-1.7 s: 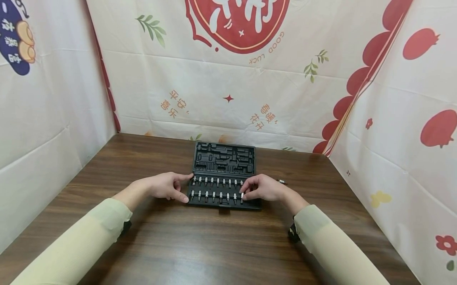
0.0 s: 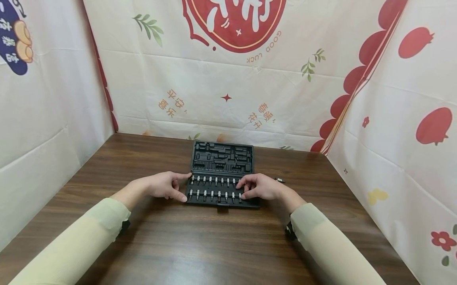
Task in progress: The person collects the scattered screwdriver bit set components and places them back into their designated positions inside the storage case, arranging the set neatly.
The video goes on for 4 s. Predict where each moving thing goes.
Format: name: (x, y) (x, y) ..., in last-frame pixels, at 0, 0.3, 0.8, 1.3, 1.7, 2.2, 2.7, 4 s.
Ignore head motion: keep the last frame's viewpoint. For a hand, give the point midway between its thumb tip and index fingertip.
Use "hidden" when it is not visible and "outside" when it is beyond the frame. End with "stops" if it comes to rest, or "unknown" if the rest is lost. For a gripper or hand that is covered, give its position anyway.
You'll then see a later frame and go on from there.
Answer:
right hand: (247, 193) (246, 193) (246, 193) (247, 192) (261, 182) (284, 177) (290, 179) (291, 175)

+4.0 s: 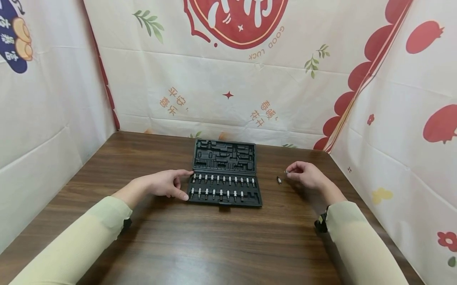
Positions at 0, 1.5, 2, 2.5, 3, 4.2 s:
silver screwdriver bit socket: (286, 173) (257, 189) (254, 194) (249, 193) stops
right hand: (294, 174) (264, 190) (261, 195) (256, 193) stops

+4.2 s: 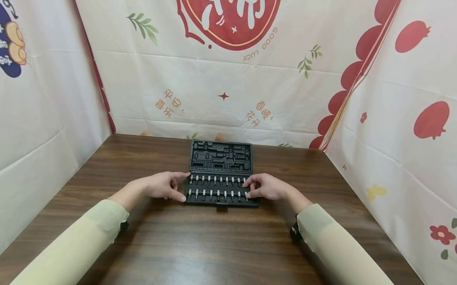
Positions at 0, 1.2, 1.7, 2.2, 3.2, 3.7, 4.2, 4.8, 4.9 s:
right hand: (252, 191) (252, 191) (252, 191) (265, 180) (285, 179) (284, 183) (285, 180) (279, 177) (277, 179)

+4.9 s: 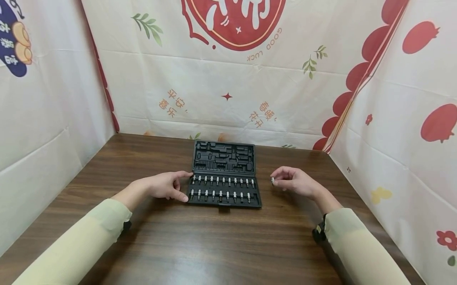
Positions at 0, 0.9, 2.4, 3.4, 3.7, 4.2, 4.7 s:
silver screwdriver bit socket: (273, 180) (260, 189) (256, 195) stops
right hand: (279, 180) (267, 190) (261, 192) (263, 196) stops

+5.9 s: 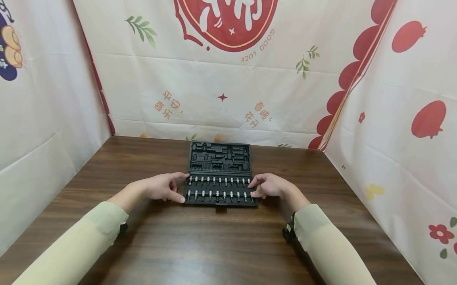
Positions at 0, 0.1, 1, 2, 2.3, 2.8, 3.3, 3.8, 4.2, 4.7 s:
right hand: (257, 191) (258, 191) (258, 191) (261, 189) (263, 185) (268, 176) (270, 161) (269, 146) (265, 142) (261, 142)

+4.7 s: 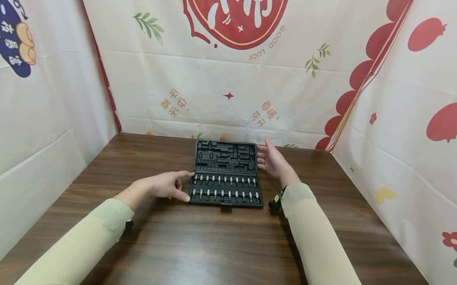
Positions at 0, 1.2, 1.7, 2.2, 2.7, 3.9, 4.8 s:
black plastic bit storage case: (226, 174) (227, 174) (227, 174) (227, 177) (226, 181) (226, 187) (226, 188)
left hand: (200, 186) (201, 186) (201, 186) (201, 186) (200, 186) (202, 167) (215, 181)
right hand: (268, 142) (276, 140) (276, 142) (269, 149) (266, 159) (264, 178) (260, 191)

